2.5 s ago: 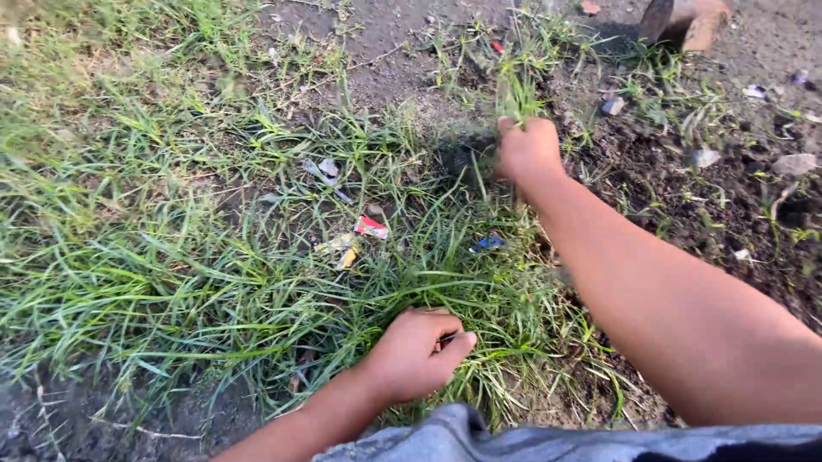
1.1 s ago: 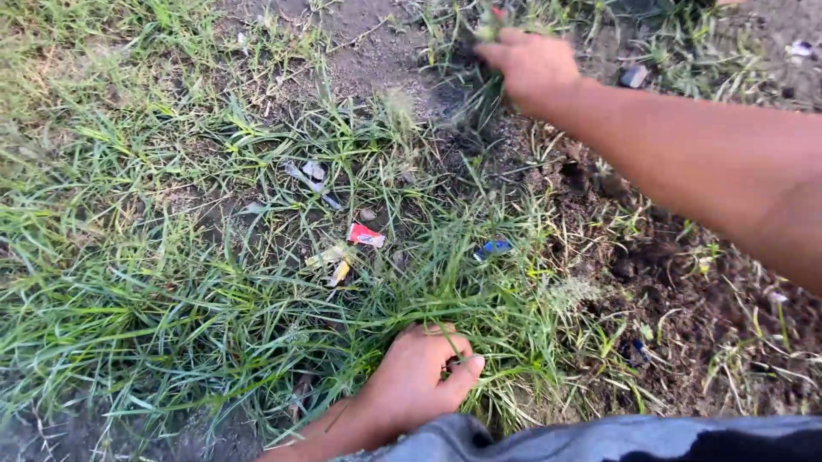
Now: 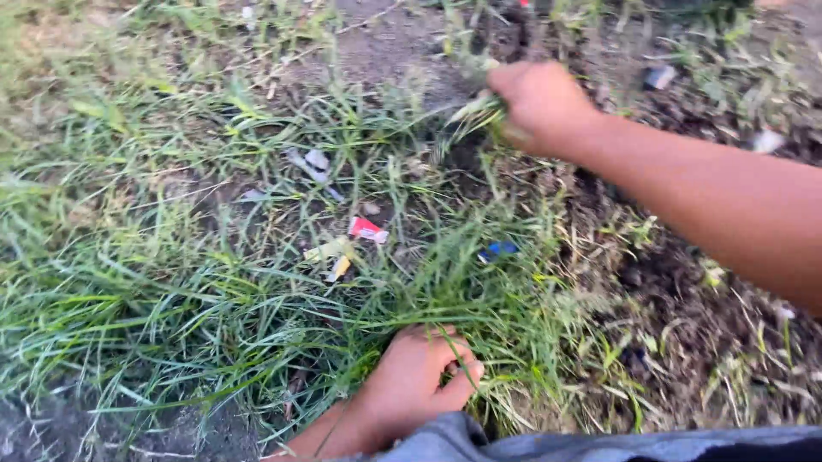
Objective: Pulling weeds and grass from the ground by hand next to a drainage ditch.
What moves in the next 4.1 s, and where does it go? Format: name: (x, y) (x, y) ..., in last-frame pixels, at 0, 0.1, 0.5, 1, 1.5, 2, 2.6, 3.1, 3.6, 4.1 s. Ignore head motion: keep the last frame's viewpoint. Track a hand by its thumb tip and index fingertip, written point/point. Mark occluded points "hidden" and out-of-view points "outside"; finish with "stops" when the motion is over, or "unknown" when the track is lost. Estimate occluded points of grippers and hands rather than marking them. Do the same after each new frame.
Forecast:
bunch of green grass and weeds: (478, 110) (472, 122) (516, 48) (528, 46) (545, 81) (518, 43) (544, 28) (437, 106) (426, 86) (423, 48)
left hand: (479, 375)/(467, 371) (477, 376)/(466, 365) (473, 374)/(459, 377) (475, 376)/(466, 376) (467, 381)/(453, 382) (459, 383)/(453, 383) (458, 374)/(457, 373) (463, 374)/(457, 373) (455, 372)/(455, 372) (461, 377)/(462, 376)
right hand: (513, 112)/(513, 88) (503, 128)/(499, 105) (551, 48)/(544, 25) (560, 50)/(561, 34) (552, 95)/(574, 81) (557, 36)/outside (579, 31)/(583, 23) (460, 108)/(434, 75) (447, 74)/(439, 58) (443, 34)/(431, 13)

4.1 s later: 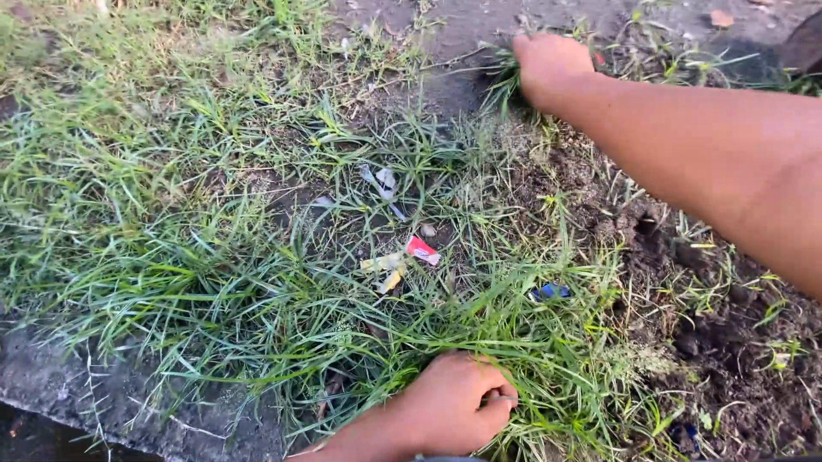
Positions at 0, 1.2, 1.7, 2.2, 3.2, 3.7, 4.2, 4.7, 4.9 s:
bunch of green grass and weeds: (506, 80) (526, 69) (532, 59) (605, 58) (645, 83) (662, 72) (605, 99) (605, 115) (711, 94)
left hand: (508, 406)/(508, 405) (504, 401)/(506, 400) (503, 406)/(506, 401) (502, 408)/(502, 408) (485, 414)/(492, 404) (489, 412)/(494, 399) (489, 407)/(496, 400) (492, 408)/(497, 392) (489, 406)/(494, 390)
right hand: (529, 69)/(521, 48) (556, 63)/(546, 45) (566, 60)/(566, 42) (614, 98)/(618, 87) (683, 91)/(688, 71) (679, 91)/(694, 79) (637, 110)/(627, 79) (645, 121)/(648, 107) (745, 105)/(753, 89)

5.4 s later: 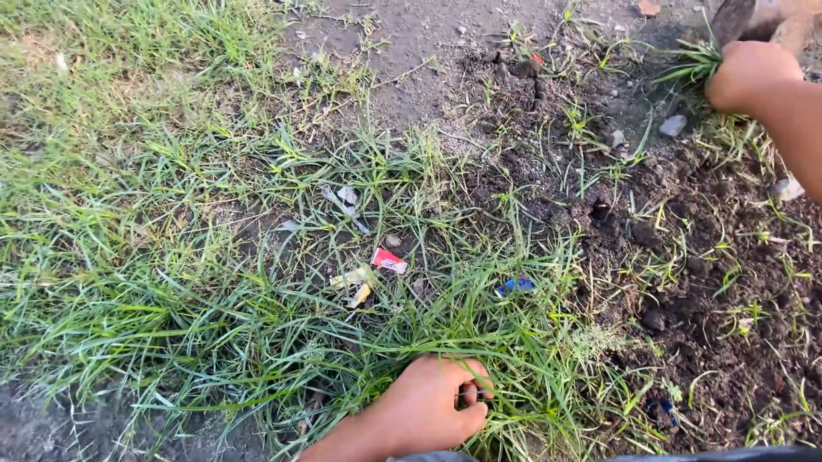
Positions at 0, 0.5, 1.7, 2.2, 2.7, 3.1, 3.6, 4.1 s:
bunch of green grass and weeds: (694, 64) (673, 77) (673, 132) (654, 158) hidden hidden hidden hidden
left hand: (478, 412)/(482, 399) (485, 420)/(484, 400) (481, 427)/(480, 403) (476, 425)/(476, 405) outside/(402, 443) outside outside outside
right hand: (721, 85)/(736, 70) (704, 93)/(704, 66) (704, 143)/(726, 116) (669, 180)/(691, 168) (753, 384)/(768, 356) outside/(580, 428) outside outside

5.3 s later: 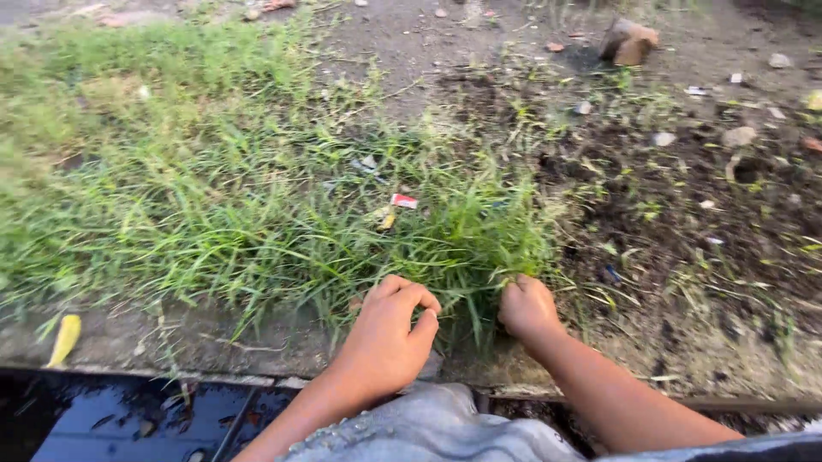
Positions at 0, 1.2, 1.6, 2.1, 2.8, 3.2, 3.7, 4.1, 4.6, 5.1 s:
small grass tuft: (519, 259) outside hidden hidden hidden hidden hidden hidden hidden hidden
grass tuft with roots: hidden hidden hidden hidden (542, 255) (519, 237) (523, 238) (615, 186) (635, 208) hidden
left hand: (433, 315)/(432, 310) (457, 318)/(454, 320) (458, 333)/(457, 334) (447, 335)/(447, 338) (480, 333)/(462, 352) (440, 324)/(434, 352) (431, 319)/(430, 342) (434, 320)/(431, 342) (448, 330)/(445, 353) (437, 336)/(434, 359)
right hand: (511, 284)/(507, 291) (760, 209)/(748, 208) (540, 284)/(542, 271) (546, 260)/(547, 270) (533, 290)/(537, 289) (507, 272)/(512, 257) (514, 275)/(509, 272) (598, 204)/(594, 212) (635, 235)/(631, 240) (484, 299)/(494, 258)

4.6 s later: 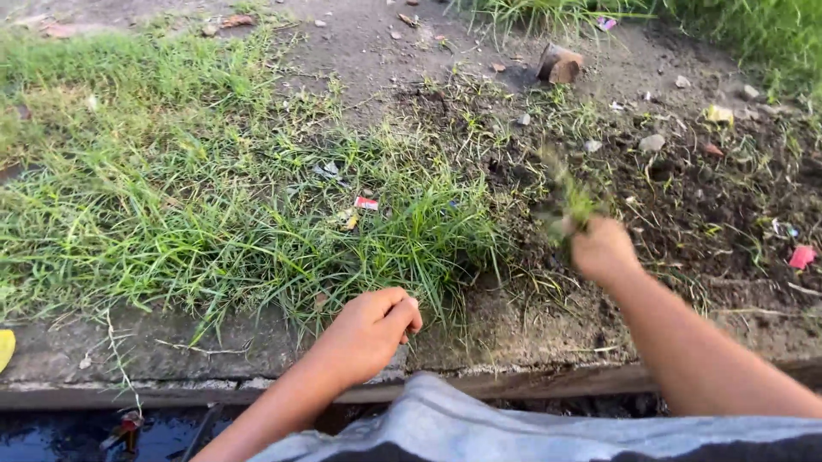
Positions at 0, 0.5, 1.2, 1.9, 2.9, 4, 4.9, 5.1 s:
grass tuft with seed heads: hidden (450, 234) (445, 230) (453, 226) (473, 231) (523, 226) hidden hidden
left hand: (415, 304)/(412, 329) (405, 311)/(402, 335) (393, 300)/(392, 324) (378, 287)/(378, 311) (391, 300)/(392, 324) (392, 313)/(392, 334) (369, 302)/(368, 327) (363, 297)/(368, 327)
right hand: (572, 228)/(569, 234) (447, 292)/(455, 255) (452, 273)/(453, 272) (463, 271)/(461, 269) (461, 269)/(458, 272) (517, 250)/(512, 238) (456, 246)/(459, 227) (449, 239)/(452, 230)

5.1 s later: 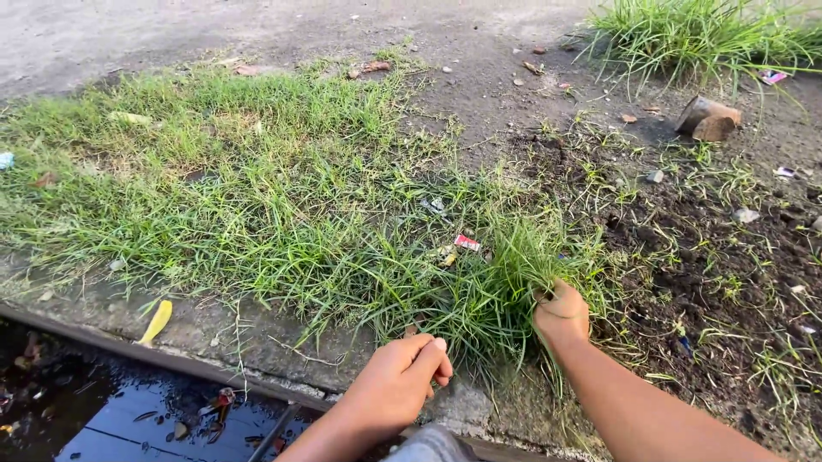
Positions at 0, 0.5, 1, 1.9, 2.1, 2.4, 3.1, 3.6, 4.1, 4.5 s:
long grass clump with muddy roots: (532, 264) (527, 257) (606, 238) outside (800, 302) hidden hidden hidden hidden hidden
thin grass clump: hidden hidden hidden hidden hidden (583, 288) (586, 261) (586, 258) (583, 259) (561, 258)
left hand: (442, 345)/(442, 378) (427, 336)/(439, 384) (459, 357)/(462, 392) (552, 366)/(541, 375) (565, 345)/(559, 316) (494, 304)/(486, 264) (493, 309)/(482, 274) (494, 305)/(485, 267) stops
right hand: (536, 291)/(541, 282) (528, 287)/(540, 290) (594, 253)/(605, 252) outside (761, 324)/(743, 310) (596, 321)/(608, 297) (579, 287)/(580, 288) (597, 294)/(589, 287) (579, 285)/(594, 268) (579, 281)/(572, 277)

